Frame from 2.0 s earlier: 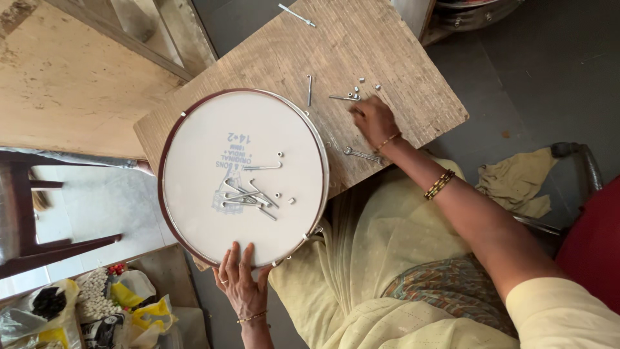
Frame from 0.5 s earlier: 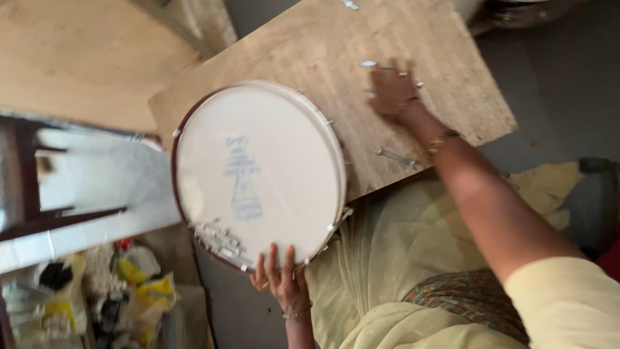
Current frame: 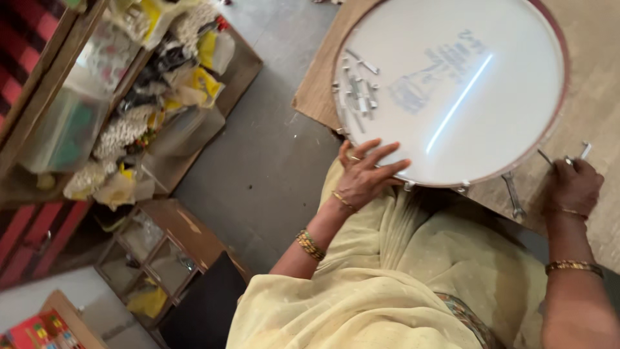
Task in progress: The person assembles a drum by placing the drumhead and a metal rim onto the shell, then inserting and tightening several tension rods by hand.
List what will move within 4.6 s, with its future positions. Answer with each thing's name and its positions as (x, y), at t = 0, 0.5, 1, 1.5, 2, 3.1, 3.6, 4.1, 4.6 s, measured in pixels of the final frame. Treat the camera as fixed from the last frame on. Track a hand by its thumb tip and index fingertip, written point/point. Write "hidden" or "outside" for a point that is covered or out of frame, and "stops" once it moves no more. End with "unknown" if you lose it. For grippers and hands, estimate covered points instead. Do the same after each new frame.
white-headed snare drum: (451, 82) (413, 91) (399, 100) (440, 84) (477, 81) (496, 87) (509, 84) (476, 91) (466, 101)
hooked metal tension rod: hidden hidden hidden (588, 121) (469, 122) stops
hooked metal tension rod: (564, 153) (564, 153) (564, 153) (564, 153) (564, 153) hidden (568, 136) (507, 141) (507, 141)
left hand: (398, 183)/(407, 162) (413, 183)/(421, 163) (418, 181)/(425, 161) (413, 185)/(419, 166) (412, 182)/(418, 164) (413, 183)/(417, 164) (423, 181)/(430, 163) (432, 176)/(439, 159) (432, 165)/(438, 148)
right hand: (557, 168)/(562, 163) (543, 168)/(540, 163) (549, 167)/(544, 164) (589, 143)/(592, 132) (528, 114)/(533, 102) (555, 171)/(553, 167) (549, 126)/(552, 117) (510, 159)/(511, 150) (536, 193)/(536, 181)

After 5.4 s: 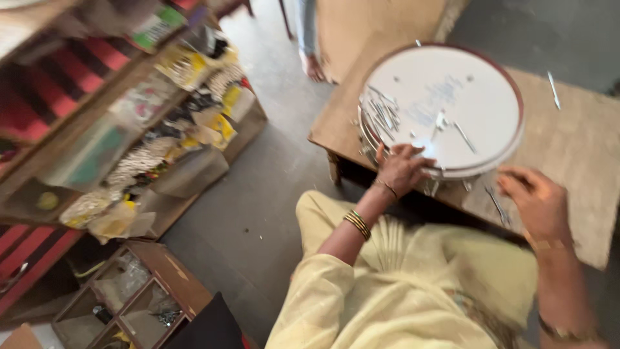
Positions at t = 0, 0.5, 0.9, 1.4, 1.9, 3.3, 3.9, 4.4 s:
left hand: (427, 175)/(433, 162) (360, 190)/(362, 181) (334, 193)/(335, 186) (338, 198)/(340, 191) (323, 210)/(323, 203) (380, 200)/(368, 191) (376, 236)/(355, 228) (391, 280)/(373, 278)
right hand: (506, 177)/(503, 170) (510, 195)/(507, 190) (456, 197)/(465, 188) (458, 198)/(464, 193) (439, 216)/(441, 209) (388, 173)/(382, 171) (369, 182)/(366, 182) (352, 219)/(350, 216)

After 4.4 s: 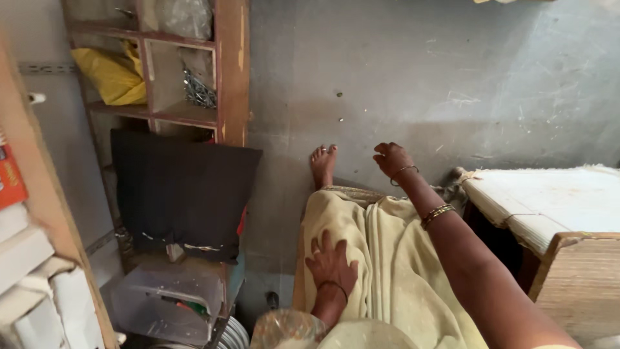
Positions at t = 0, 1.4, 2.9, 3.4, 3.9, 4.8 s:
white-headed snare drum: hidden hidden (536, 333) (514, 311) (516, 327) outside
left hand: (355, 263)/(342, 242) (335, 225)/(325, 214) (461, 194)/(439, 176) (466, 180)/(444, 171) (510, 203)/(488, 192) (552, 257)/(524, 238)
right hand: (376, 156)/(377, 150) (318, 126)/(315, 123) (496, 323)/(486, 318) (492, 321)/(484, 307) (481, 342)/(473, 323) outside

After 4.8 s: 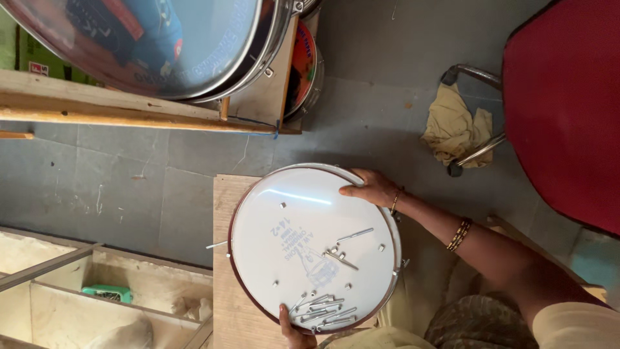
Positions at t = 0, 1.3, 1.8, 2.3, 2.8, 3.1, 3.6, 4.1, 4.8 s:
white-headed snare drum: (314, 248) (338, 195) (359, 170) (353, 150) (336, 108) (335, 110) (358, 123) stops
left hand: (281, 309)/(292, 296) (288, 226)/(287, 225) (312, 185)/(305, 188) (312, 162)/(306, 162) (301, 122)/(296, 123) (300, 125)/(295, 126) (318, 154)/(312, 155) (312, 141)/(308, 140) (199, 111)/(222, 90)
right hand: (342, 193)/(341, 179) (395, 156)/(387, 159) (402, 142)/(397, 149) (391, 127)/(386, 136) (371, 92)/(369, 100) (367, 96)/(368, 100) (374, 108)/(384, 96) (317, 86)/(312, 83) outside

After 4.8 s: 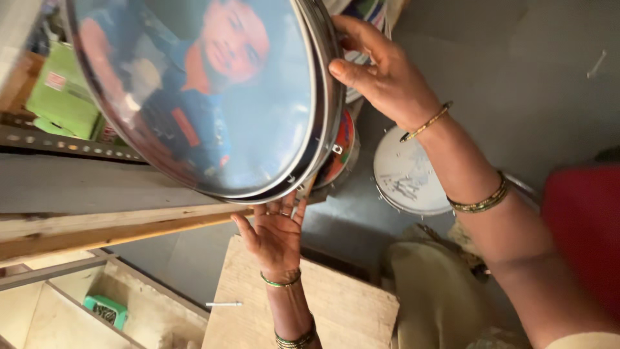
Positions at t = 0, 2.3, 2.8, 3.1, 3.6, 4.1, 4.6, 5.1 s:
red printed portrait drumhead: (336, 150) (344, 201) (364, 217) (361, 204) (366, 205) (393, 210) (469, 206) (512, 132)
steel drum shell: (351, 157) (362, 189) (381, 196) (375, 179) (397, 187) (422, 196) (452, 207) (469, 147)
right hand: (333, 68)/(328, 21) (357, 202)/(363, 194) (370, 206)/(388, 201) (369, 198)/(382, 189) (387, 205)/(394, 199) (434, 201)/(433, 202) (517, 204)/(521, 207) (581, 182)/(586, 183)

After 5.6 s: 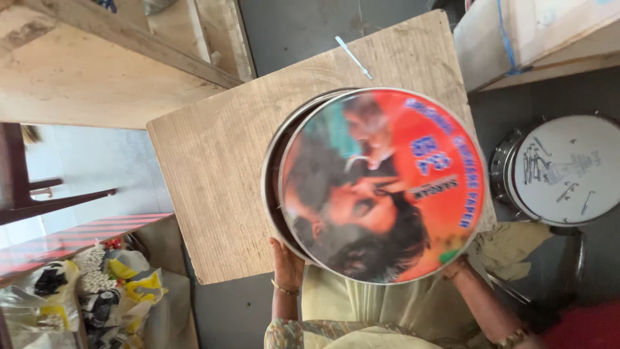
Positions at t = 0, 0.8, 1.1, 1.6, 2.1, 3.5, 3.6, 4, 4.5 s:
red printed portrait drumhead: (382, 186) (353, 179) (342, 167) (324, 161) (317, 148) (204, 326) (208, 330) (229, 329) (243, 277)
steel drum shell: (358, 179) (331, 175) (330, 172) (310, 181) (302, 182) (321, 181) stops
thin metal drum rim: (360, 180) (333, 177) (329, 175) (301, 187) (292, 199) (201, 316) (203, 322) (223, 321) (238, 273)
left hand: (270, 239)/(289, 224) (276, 244)/(288, 230) (274, 239)/(284, 222) (286, 257)/(263, 234) (278, 253)/(265, 235) (214, 331)/(218, 310) (207, 347)/(211, 321) outside/(204, 342) (241, 301)/(253, 279)
right hand: (420, 222)/(419, 222) (399, 198)/(398, 194) (410, 202)/(406, 191) (422, 193)/(416, 188) (405, 180)/(406, 173) outside/(227, 331) (244, 336)/(234, 318) (255, 309)/(243, 286) (257, 311)/(265, 297)

